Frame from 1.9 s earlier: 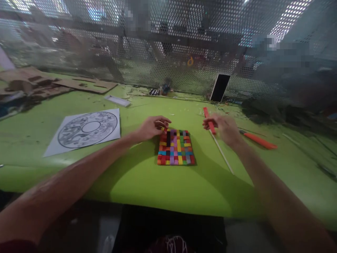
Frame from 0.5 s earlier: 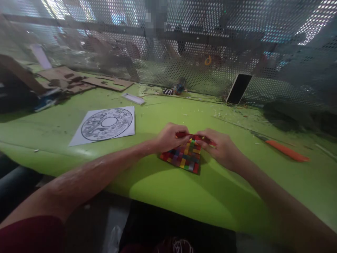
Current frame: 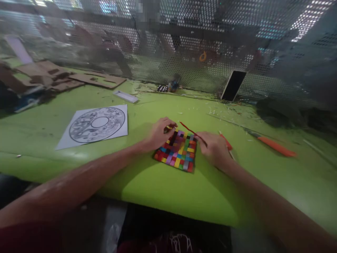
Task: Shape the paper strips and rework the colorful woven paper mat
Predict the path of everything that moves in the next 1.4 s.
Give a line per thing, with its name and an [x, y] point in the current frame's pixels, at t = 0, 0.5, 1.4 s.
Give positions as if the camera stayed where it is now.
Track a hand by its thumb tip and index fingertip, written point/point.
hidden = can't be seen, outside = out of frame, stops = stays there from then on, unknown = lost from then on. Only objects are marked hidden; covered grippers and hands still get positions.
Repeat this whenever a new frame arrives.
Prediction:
red paper strip: [196, 135] [235, 143] [235, 143]
left hand: [175, 128]/[177, 128] [174, 143]/[176, 133] [170, 144]/[173, 140]
right hand: [197, 138]/[192, 137] [192, 146]/[188, 145] [195, 137]/[193, 138]

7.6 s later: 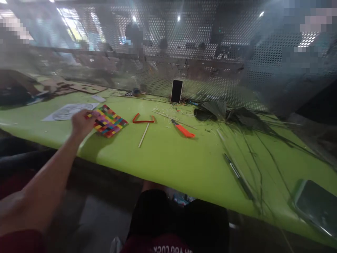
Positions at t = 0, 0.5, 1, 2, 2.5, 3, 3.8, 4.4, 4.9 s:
colorful woven paper mat: [107, 121] [179, 148] [180, 141] [164, 94] [182, 108] [187, 121] [189, 126] [189, 121] [192, 126]
red paper strip: [143, 122] [143, 122] [143, 122] [143, 122] [204, 125] [215, 125] [229, 140] [229, 148] [223, 146]
left hand: [99, 112]/[97, 113] [174, 145]/[170, 141] [175, 131]/[174, 129] [161, 92]/[159, 91] [185, 107]/[183, 105] [183, 120]/[184, 115] [184, 121]/[185, 119] [181, 116]/[183, 115] [185, 120]/[178, 121]

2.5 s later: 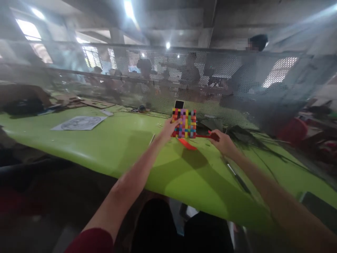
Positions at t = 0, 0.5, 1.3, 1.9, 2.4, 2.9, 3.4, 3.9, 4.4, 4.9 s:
colorful woven paper mat: [184, 123] [188, 135] [190, 139] [190, 134] [193, 139] [190, 141] [189, 151] [190, 155] [188, 153] [189, 156]
red paper strip: [204, 136] [215, 137] [229, 149] [231, 158] [230, 159] [229, 163] [220, 163] [223, 175] stops
left hand: [186, 122]/[184, 120] [184, 134]/[185, 129] [186, 135]/[186, 133] [183, 129]/[185, 129] [186, 133]/[180, 134] [185, 138]/[184, 133] [190, 141]/[188, 140] [192, 151]/[192, 139] [195, 146]/[190, 141] [194, 150]/[192, 142]
right hand: [209, 138]/[208, 136] [216, 139]/[215, 144] [222, 143]/[221, 132] [213, 143]/[209, 142] [214, 145]/[210, 141] [210, 147]/[210, 146] [209, 145]/[206, 142] [202, 150]/[200, 143] [196, 153]/[197, 141] [197, 155]/[196, 144]

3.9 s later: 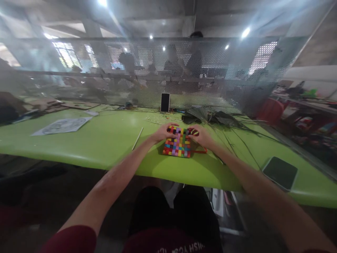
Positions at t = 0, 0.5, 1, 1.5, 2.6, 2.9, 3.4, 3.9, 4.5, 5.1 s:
colorful woven paper mat: [178, 141] [175, 140] [177, 143] [173, 144] [178, 139] [179, 139] [176, 138] [180, 125] [182, 129] [179, 126]
right hand: [188, 136]/[186, 130] [183, 140]/[183, 128] [183, 140]/[182, 131] [185, 141]/[186, 136] [189, 134]/[190, 132] [187, 138]/[193, 140] [187, 138]/[186, 140] [190, 131]/[188, 129] [190, 138]/[192, 139] [192, 132]/[196, 135]

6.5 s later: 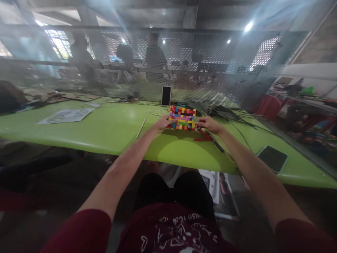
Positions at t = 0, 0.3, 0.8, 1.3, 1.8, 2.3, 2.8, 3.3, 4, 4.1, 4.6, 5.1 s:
colorful woven paper mat: [182, 118] [182, 117] [183, 114] [168, 109] [172, 110] [175, 109] [167, 110] [170, 111] [185, 117] [185, 117] [183, 116] [183, 115]
green paper strip: [185, 123] [185, 122] [191, 118] [205, 103] [176, 135] stops
left hand: [179, 121]/[177, 121] [178, 120]/[176, 121] [178, 116]/[176, 117] [165, 111]/[164, 112] [167, 112]/[167, 112] [169, 113]/[168, 114] [165, 113]/[163, 113] [167, 118]/[166, 115] [184, 119]/[182, 117] [184, 120]/[182, 118] [183, 118]/[180, 116] [180, 116]/[178, 115]
right hand: [194, 124]/[197, 128] [198, 122]/[200, 124] [205, 115]/[208, 117] [213, 111]/[215, 118] [196, 117]/[197, 116] [195, 111]/[194, 113] [205, 118]/[204, 116] [197, 115]/[197, 115] [190, 116]/[193, 119] [189, 116]/[193, 120] [194, 117]/[193, 117] [195, 118]/[194, 120]

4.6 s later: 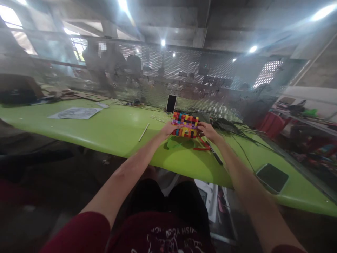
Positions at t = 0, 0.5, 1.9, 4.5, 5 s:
purple paper strip: hidden hidden [190, 131] [188, 127] [200, 128]
right hand: [196, 127]/[195, 126] [197, 128]/[196, 130] [200, 136]/[199, 137] [196, 129]/[198, 132] [210, 127]/[215, 133]

